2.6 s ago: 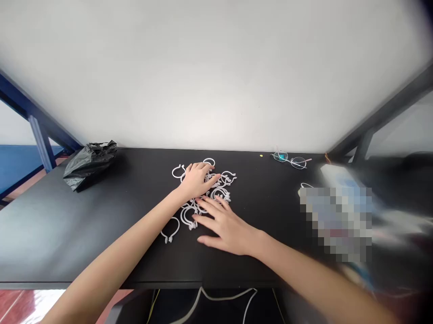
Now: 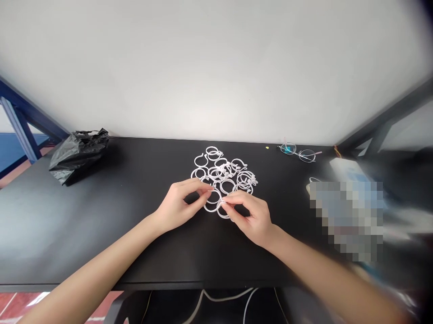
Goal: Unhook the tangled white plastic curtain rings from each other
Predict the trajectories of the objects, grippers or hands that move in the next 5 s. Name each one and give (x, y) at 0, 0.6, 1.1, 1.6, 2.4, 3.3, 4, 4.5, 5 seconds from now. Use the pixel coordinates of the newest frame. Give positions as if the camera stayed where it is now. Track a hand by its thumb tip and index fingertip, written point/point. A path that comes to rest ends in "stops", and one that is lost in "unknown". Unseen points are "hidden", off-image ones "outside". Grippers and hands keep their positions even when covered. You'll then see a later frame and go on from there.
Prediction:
white plastic curtain ring: (212, 200) (205, 227) (204, 226) (177, 178) hidden (168, 179) stops
white plastic curtain ring: hidden (212, 195) (212, 195) (212, 195) (215, 199) (216, 200) (213, 198) (213, 206) (217, 207)
left hand: (210, 194)/(214, 191) (217, 227)/(211, 224) (208, 220)/(209, 226) (191, 179)/(183, 176) (193, 175)/(192, 170) (217, 206)/(224, 201) (220, 208)/(221, 192) (221, 216)/(221, 203) (223, 214)/(228, 210)
right hand: (226, 205)/(223, 205) (220, 236)/(225, 243) (218, 234)/(223, 245) (232, 200)/(226, 206) (220, 208)/(217, 215) (224, 206)/(226, 191) (225, 201)/(224, 198) (231, 203)/(236, 216) (232, 202)/(234, 213)

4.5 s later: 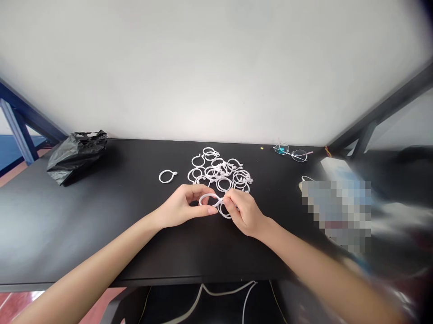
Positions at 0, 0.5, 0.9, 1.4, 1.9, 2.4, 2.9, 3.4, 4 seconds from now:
white plastic curtain ring: (209, 201) (212, 202) (212, 200) (212, 200) (168, 171) (173, 174) stops
white plastic curtain ring: hidden hidden hidden hidden (202, 183) (202, 183) (203, 185) (208, 187) (211, 191)
left hand: (216, 211)/(217, 200) (218, 209)/(223, 205) (220, 206)/(220, 201) (220, 207)/(224, 205) (173, 171)/(169, 166) (183, 173)/(182, 164) (201, 192)/(199, 197) (206, 196)/(206, 197) (211, 203)/(212, 205)
right hand: (225, 199)/(231, 211) (227, 198)/(229, 208) (227, 194)/(230, 206) (227, 195)/(230, 208) (227, 196)/(224, 201) (225, 197)/(223, 202) (222, 199)/(220, 205) (225, 191)/(229, 175) (218, 197)/(218, 186)

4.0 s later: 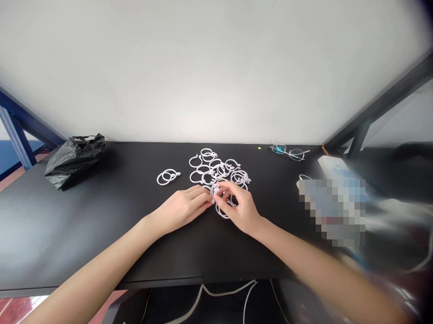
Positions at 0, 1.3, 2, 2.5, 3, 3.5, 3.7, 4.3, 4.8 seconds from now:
white plastic curtain ring: (208, 192) (208, 195) (209, 200) (208, 201) (208, 202) (208, 202) (198, 202) (197, 196) (199, 198)
left hand: (209, 204)/(210, 205) (206, 199)/(208, 202) (204, 195)/(206, 195) (202, 196)/(206, 197) (199, 198)/(211, 194) (200, 198)/(207, 197) (196, 196)/(200, 200) (201, 193)/(206, 191) (202, 194)/(204, 192)

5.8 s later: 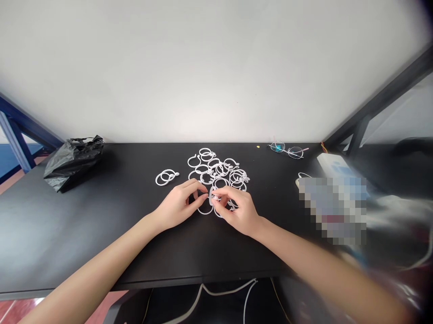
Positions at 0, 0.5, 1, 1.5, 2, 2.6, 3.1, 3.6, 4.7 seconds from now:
left hand: (206, 196)/(208, 195) (207, 200)/(209, 195) (208, 199)/(210, 196) (207, 196)/(203, 198) (208, 196)/(205, 198) (207, 196)/(206, 199) (208, 196)/(207, 200) (208, 197)/(207, 201) (209, 199)/(207, 204)
right hand: (216, 201)/(212, 197) (213, 204)/(209, 201) (213, 206)/(210, 202) (212, 207)/(209, 203) stops

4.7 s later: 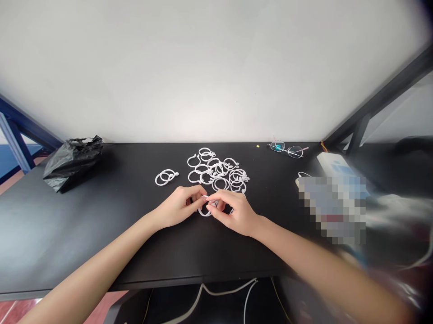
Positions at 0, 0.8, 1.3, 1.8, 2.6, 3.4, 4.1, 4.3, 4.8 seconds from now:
left hand: (208, 199)/(207, 204) (207, 194)/(205, 202) (207, 191)/(209, 196) (207, 190)/(208, 194) (207, 192)/(208, 194) (209, 198)/(210, 199) (203, 190)/(208, 193) stops
right hand: (210, 207)/(207, 204) (213, 202)/(210, 198) (212, 204)/(210, 199) (209, 207)/(211, 198) (207, 209)/(210, 196) (211, 203)/(210, 204) stops

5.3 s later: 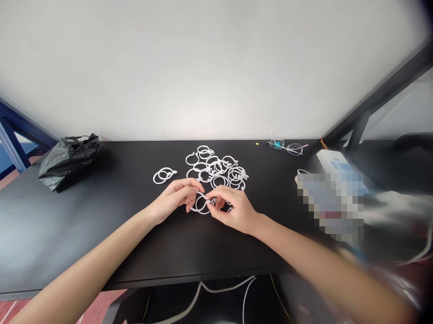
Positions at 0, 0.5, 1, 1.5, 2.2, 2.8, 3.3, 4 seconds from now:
white plastic curtain ring: (198, 202) (198, 202) (200, 196) (204, 186) (203, 188) (201, 188) (190, 177) (163, 179)
left hand: (199, 188)/(203, 194) (203, 189)/(204, 195) (210, 210)/(212, 193) (205, 195)/(208, 179) (205, 196)/(208, 186) (205, 197)/(208, 188) (194, 182)/(196, 177) (168, 176)/(161, 171)
right hand: (211, 205)/(206, 201) (210, 204)/(207, 203) (212, 198)/(211, 197) (216, 188)/(218, 190) (215, 191)/(216, 192) (215, 191)/(217, 191) (213, 195)/(211, 191) (205, 213)/(202, 202)

